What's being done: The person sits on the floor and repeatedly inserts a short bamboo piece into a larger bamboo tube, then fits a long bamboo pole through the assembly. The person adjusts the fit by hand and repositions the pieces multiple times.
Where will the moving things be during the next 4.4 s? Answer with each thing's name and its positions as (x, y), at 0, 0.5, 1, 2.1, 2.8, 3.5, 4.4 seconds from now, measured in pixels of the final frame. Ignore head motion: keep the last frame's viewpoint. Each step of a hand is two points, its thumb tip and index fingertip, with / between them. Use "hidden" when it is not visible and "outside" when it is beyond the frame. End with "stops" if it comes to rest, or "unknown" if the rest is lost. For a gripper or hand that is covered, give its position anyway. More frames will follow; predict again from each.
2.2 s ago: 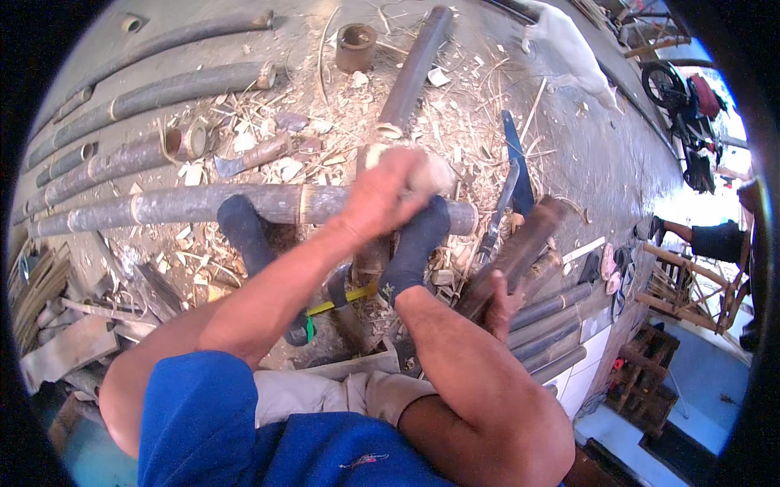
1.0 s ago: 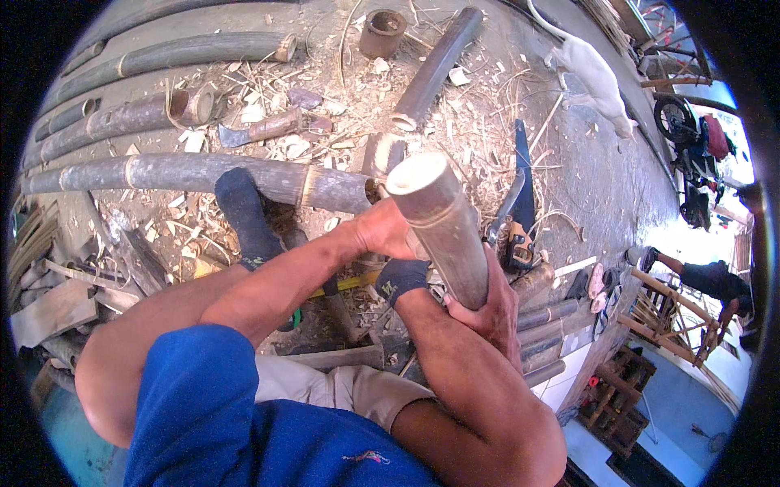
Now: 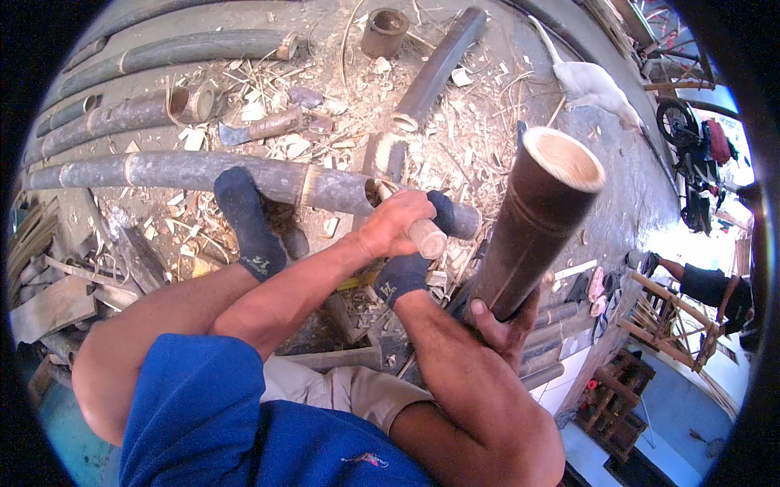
wooden-handled chisel: (409, 220) (407, 218) (415, 209) (412, 212) (404, 203) (420, 214) (416, 199)
short thick brown bamboo piece: (533, 229) (520, 226) (480, 212) (531, 223) (459, 203) (508, 219) (470, 204)
left hand: (425, 240)/(428, 220) (426, 233)/(423, 211) (440, 224)/(439, 199) (425, 222)/(422, 201) (429, 212)/(424, 187) (438, 234)/(433, 210) (437, 215)/(428, 195)
right hand: (469, 304)/(524, 257) (469, 298)/(524, 237) (457, 280)/(507, 229) (467, 288)/(519, 238) (448, 285)/(501, 224) (468, 288)/(520, 242) (463, 271)/(504, 225)

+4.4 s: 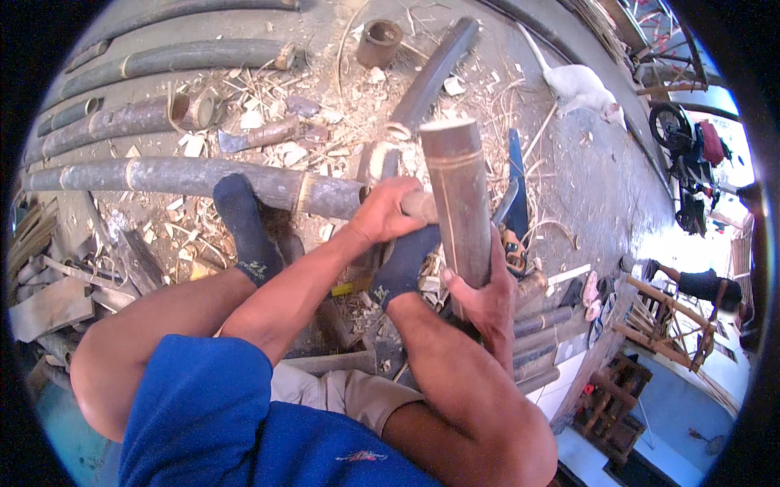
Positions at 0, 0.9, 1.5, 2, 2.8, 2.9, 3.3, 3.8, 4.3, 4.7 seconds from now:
wooden-handled chisel: (408, 205) (407, 203) (395, 147) (401, 90) (297, 263) stops
short thick brown bamboo piece: (461, 209) (530, 217) (494, 232) (480, 282) (466, 277) (469, 279) (545, 375) (542, 415) (514, 343) (504, 312)
medium-length dark bamboo tube: (431, 75) (431, 75) (431, 75) (431, 75) (426, 70) (429, 68) (415, 83) (336, 32) (401, 66) (418, 63)
left hand: (429, 221)/(420, 201) (427, 218)/(424, 193) (412, 158)/(401, 141) (362, 124)/(343, 102) (414, 96)/(407, 112) (416, 94)/(412, 109) (417, 151)/(400, 127) (382, 4)/outside (454, 85)/(420, 46) (469, 72)/(436, 37)
right hand: (454, 274)/(495, 229) (475, 281)/(529, 245) (470, 271)/(504, 246) (451, 308)/(480, 308) (427, 303)/(468, 299) (434, 304)/(471, 297) (489, 400)/(508, 373) (510, 402)/(518, 385) (472, 356)/(496, 336) (455, 346)/(489, 325)

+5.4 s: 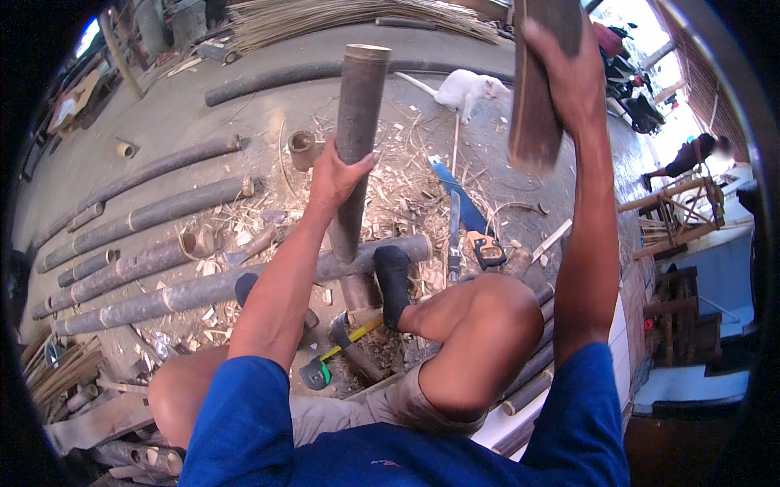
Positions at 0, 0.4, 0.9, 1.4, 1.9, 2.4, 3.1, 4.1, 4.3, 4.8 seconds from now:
short thick brown bamboo piece: (541, 75) (465, 63) (477, 95) (447, 266) (429, 338) stops
medium-length dark bamboo tube: (353, 152) (348, 153) (349, 197) (399, 342) (351, 181) (343, 181) (341, 180) (394, 159) (393, 177) (401, 152)
long gray bamboo pole with a hole: (241, 281) (241, 281) (241, 281) (237, 289) (239, 286) (231, 286) (231, 286) (231, 286) (218, 286) (231, 287)
left hand: (377, 158)/(347, 138) (369, 162)/(341, 143) (370, 219)/(345, 190) (398, 334)/(382, 299) (380, 216)/(353, 185) (372, 216)/(346, 196) (385, 227)/(352, 188) (319, 203)/(310, 203) (310, 247)/(302, 252) (308, 248)/(293, 242)
right hand: (518, 44)/(540, 19) (425, 36)/outside (449, 139)/(477, 77) (466, 350)/(479, 339) (619, 252)/(610, 247) (673, 207)/(636, 158) (337, 109)/(329, 79) (337, 226)/(359, 202) (368, 192)/(388, 181) (390, 145)/(404, 148)

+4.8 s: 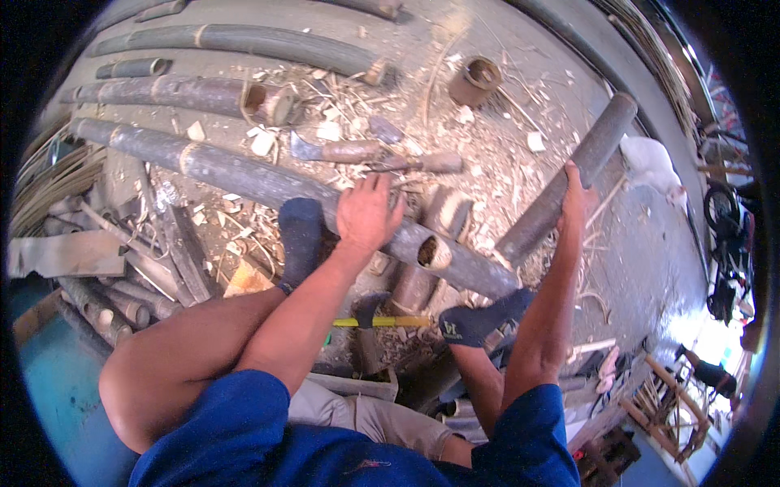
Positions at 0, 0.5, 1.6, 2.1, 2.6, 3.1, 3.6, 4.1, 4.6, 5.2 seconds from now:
medium-length dark bamboo tube: (570, 180) (535, 172) (519, 168) stops
long gray bamboo pole with a hole: (278, 186) (276, 188) (310, 198) (317, 201) (320, 204) (314, 200) stops
wooden-handled carving knife: (338, 151) (334, 151) (440, 304) (437, 300) (466, 293) (476, 272) (426, 275) (407, 285) (393, 246) (440, 294)
left hand: (401, 198)/(388, 177) (366, 164)/(356, 131) (424, 263)/(417, 213) (433, 271)/(411, 219) (442, 259)/(412, 225) (441, 248)/(414, 225) (416, 259)/(417, 217) (403, 256)/(419, 216) (404, 229)/(407, 215) (432, 267)/(414, 215)
right hand: (568, 164)/(572, 174) (543, 202)/(554, 201) (417, 295)/(421, 289) (417, 297)/(414, 300) (448, 295)/(447, 300) (460, 281)/(461, 282) (416, 292)/(422, 277) (385, 288)/(390, 278) (425, 213)/(412, 210) (421, 289)/(425, 282)

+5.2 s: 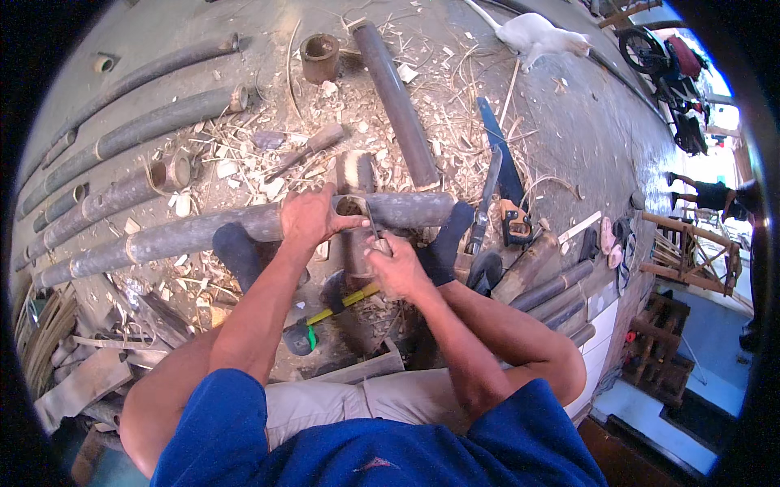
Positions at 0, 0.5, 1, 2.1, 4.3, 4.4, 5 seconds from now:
wooden-handled carving knife: (381, 246) (386, 204) (343, 254) (421, 200) (320, 180) (318, 178) (363, 169)
left hand: (365, 227)/(329, 195) (361, 211)/(332, 200) (330, 239)/(318, 197) (408, 170)/(406, 153) (303, 172)/(323, 173) (303, 178)/(321, 178) (343, 165)/(350, 169)
right hand: (366, 252)/(369, 245) (384, 227)/(391, 224) (329, 250)/(331, 250) (413, 178)/(403, 184) (294, 147)/(297, 144) (289, 152)/(292, 146) (317, 135)/(320, 125)

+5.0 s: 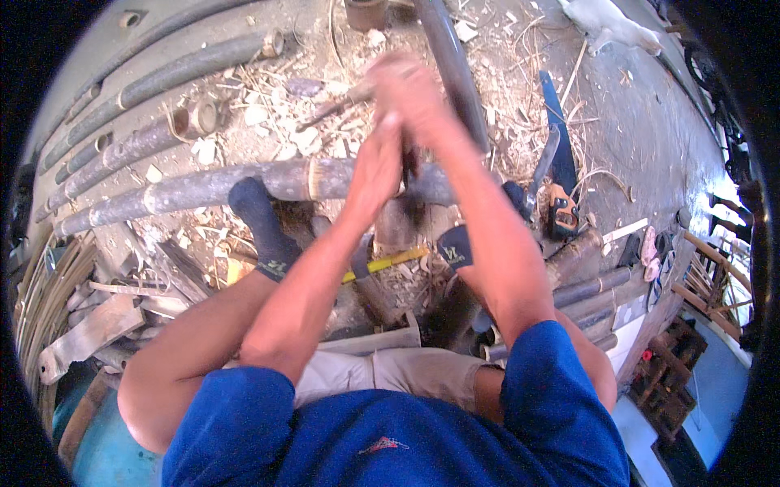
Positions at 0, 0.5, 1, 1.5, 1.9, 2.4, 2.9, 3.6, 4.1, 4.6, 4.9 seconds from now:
long gray bamboo pole with a hole: (271, 181) (271, 181) (271, 181) (271, 181) (271, 181) (271, 181) (271, 181) (253, 182) (258, 180) stops
wooden-handled carving knife: (406, 128) (387, 137) (456, 182) (362, 136) (334, 177) (433, 156) (438, 179) (387, 231) (417, 208) (385, 221) (348, 174)
left hand: (384, 120)/(392, 125) (362, 100)/(394, 117) (470, 152)/(460, 164) (354, 112)/(346, 122) (314, 161)/(310, 161) (437, 120)/(439, 144) (458, 161)/(451, 158) (386, 186)/(382, 143) (403, 191)/(372, 152) (367, 205)/(360, 154) (352, 179)/(354, 154)
right hand: (356, 84)/(361, 75) (357, 87)/(362, 90) (487, 140)/(485, 142) (322, 93)/(324, 98) (280, 165)/(281, 160) (450, 94)/(453, 103) (483, 142)/(483, 141) (370, 230)/(374, 227) (405, 220)/(409, 221) (371, 230)/(376, 236) (373, 143)/(355, 150)

